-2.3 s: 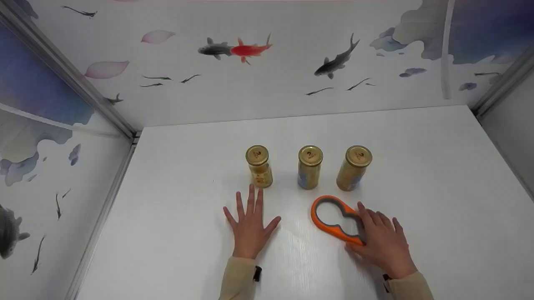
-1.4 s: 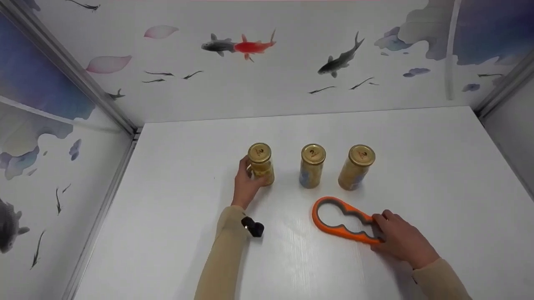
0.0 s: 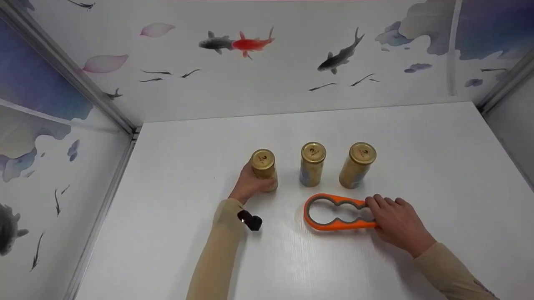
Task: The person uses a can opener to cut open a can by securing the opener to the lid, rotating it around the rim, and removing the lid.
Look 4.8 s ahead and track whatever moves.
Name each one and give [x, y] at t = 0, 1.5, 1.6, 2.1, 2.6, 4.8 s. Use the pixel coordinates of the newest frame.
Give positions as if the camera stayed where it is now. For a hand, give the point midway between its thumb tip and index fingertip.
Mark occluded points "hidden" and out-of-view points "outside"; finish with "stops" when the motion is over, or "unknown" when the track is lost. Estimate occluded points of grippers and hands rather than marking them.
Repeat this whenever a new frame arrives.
orange and gray jar opener: [342, 213] [361, 185] [362, 184] [345, 187] [321, 208] [321, 212]
glass jar with yellow label: [265, 173] [284, 203] [287, 206] [302, 213] hidden hidden
gold metal lid: [263, 159] [282, 192] [285, 195] [302, 203] [319, 209] [326, 205]
left hand: [275, 171] [298, 203] [300, 206] [315, 213] unknown
right hand: [373, 216] [397, 191] [398, 190] [381, 190] [358, 205] [349, 193]

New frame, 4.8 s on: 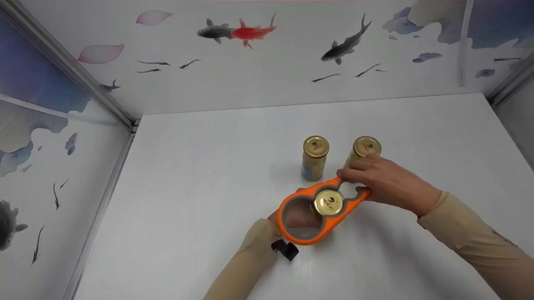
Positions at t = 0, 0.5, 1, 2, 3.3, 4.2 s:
orange and gray jar opener: [324, 208] [325, 208] [335, 195] [349, 188] [350, 197] [344, 197]
glass jar with yellow label: hidden hidden [307, 201] [281, 180] [266, 161] [265, 162]
gold metal lid: [329, 202] [330, 203] [339, 192] [353, 189] [353, 197] [348, 198]
right hand: [353, 189] [352, 190] [364, 189] [381, 192] [380, 201] [374, 201]

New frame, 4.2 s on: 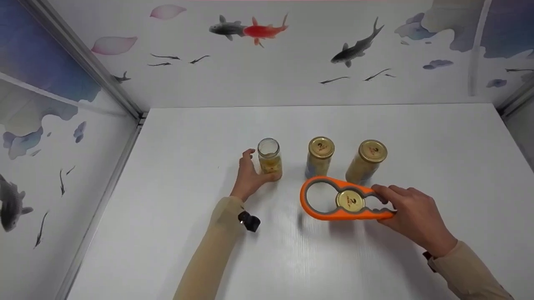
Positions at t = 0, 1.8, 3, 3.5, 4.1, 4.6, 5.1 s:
orange and gray jar opener: [347, 200] [331, 203] [326, 207] [331, 207] [340, 201] [351, 197] [349, 204]
gold metal lid: [350, 201] [334, 203] hidden hidden [317, 203] [302, 206] [284, 198]
left hand: [270, 163] [340, 198] unknown
right hand: [377, 205] [360, 207] [354, 211] [358, 212] [370, 209] [379, 208] [378, 215]

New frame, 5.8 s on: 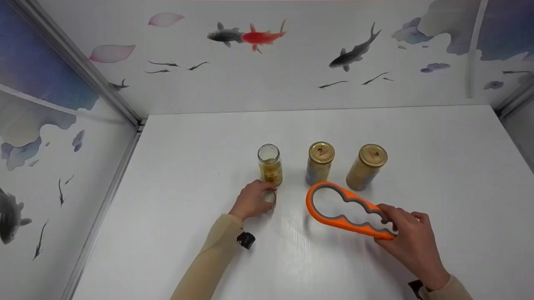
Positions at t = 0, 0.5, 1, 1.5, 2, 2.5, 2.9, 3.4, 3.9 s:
orange and gray jar opener: [350, 212] [351, 212] [352, 212] [355, 215] [362, 215] [366, 219] [369, 222] [367, 224] [365, 224]
left hand: [279, 199] [279, 200] [280, 200] [287, 200] [297, 196] [313, 182] [320, 173] [322, 167] [328, 168]
right hand: [378, 222] [379, 223] [381, 224] [383, 226] [391, 228] [395, 233] [399, 235] [394, 238] [393, 238]

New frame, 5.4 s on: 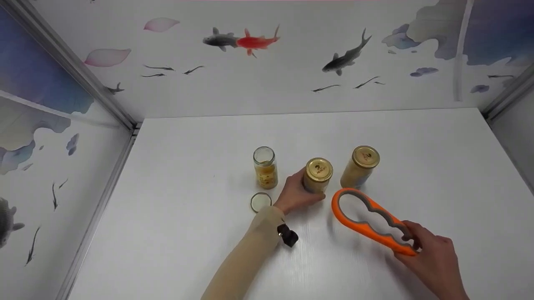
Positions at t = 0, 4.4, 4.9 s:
orange and gray jar opener: [373, 222] [332, 229] [335, 233]
gold metal lid: [319, 169] [336, 222] [339, 225]
right hand: [399, 236] [365, 196] [367, 200]

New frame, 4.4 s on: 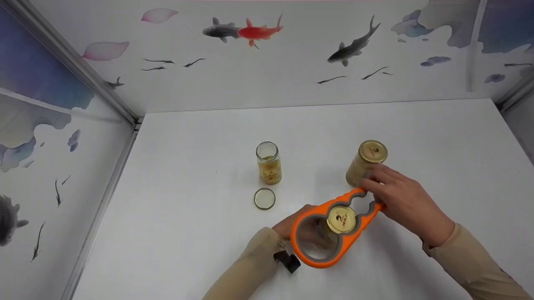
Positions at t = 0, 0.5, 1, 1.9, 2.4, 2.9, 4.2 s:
orange and gray jar opener: [337, 227] [340, 231] [353, 191] [376, 187] [382, 187] [381, 189] [377, 196]
glass jar with blue label: hidden hidden [329, 221] [318, 190] [316, 175] [316, 163] [316, 162]
gold metal lid: [341, 219] [345, 223] [355, 191] [377, 188] [382, 188] [381, 191] [377, 197]
right hand: [372, 193] [374, 197] [388, 200] [407, 211] [410, 212] [409, 214] [404, 220]

